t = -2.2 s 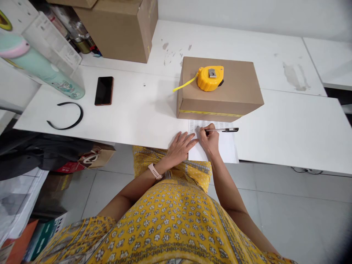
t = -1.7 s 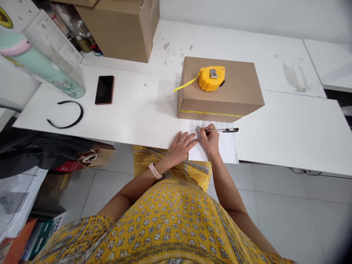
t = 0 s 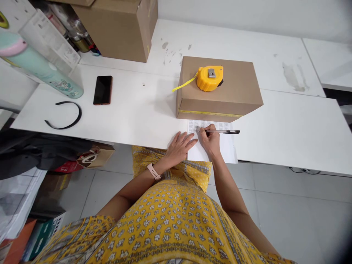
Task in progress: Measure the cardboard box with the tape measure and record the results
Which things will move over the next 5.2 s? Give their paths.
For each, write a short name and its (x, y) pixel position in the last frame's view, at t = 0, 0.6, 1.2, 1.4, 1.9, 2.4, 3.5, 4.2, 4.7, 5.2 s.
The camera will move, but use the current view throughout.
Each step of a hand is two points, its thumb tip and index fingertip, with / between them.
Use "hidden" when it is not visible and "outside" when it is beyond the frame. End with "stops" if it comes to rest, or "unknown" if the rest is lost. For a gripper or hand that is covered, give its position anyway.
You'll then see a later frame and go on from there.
black and clear pen: (219, 131) (219, 131) (218, 131) (218, 131) (236, 138) (243, 140) (250, 147) stops
yellow tape measure: (210, 78) (210, 78) (210, 78) (210, 78) (210, 78) (210, 78) (215, 82) (163, 71) stops
left hand: (185, 150)/(196, 140) (185, 150)/(196, 140) (184, 150)/(196, 140) (184, 150)/(196, 140) (184, 150)/(196, 140) (188, 148)/(198, 141) (234, 70)/(223, 79) (167, 59)/(165, 68) (168, 59)/(168, 69) (169, 60)/(172, 66)
right hand: (201, 128)/(204, 133) (201, 129)/(204, 133) (201, 128)/(204, 133) (201, 129)/(205, 133) (222, 128)/(221, 130) (255, 136)/(252, 128) (267, 61)/(239, 88) (257, 72)/(256, 84) (249, 72)/(245, 83) unknown

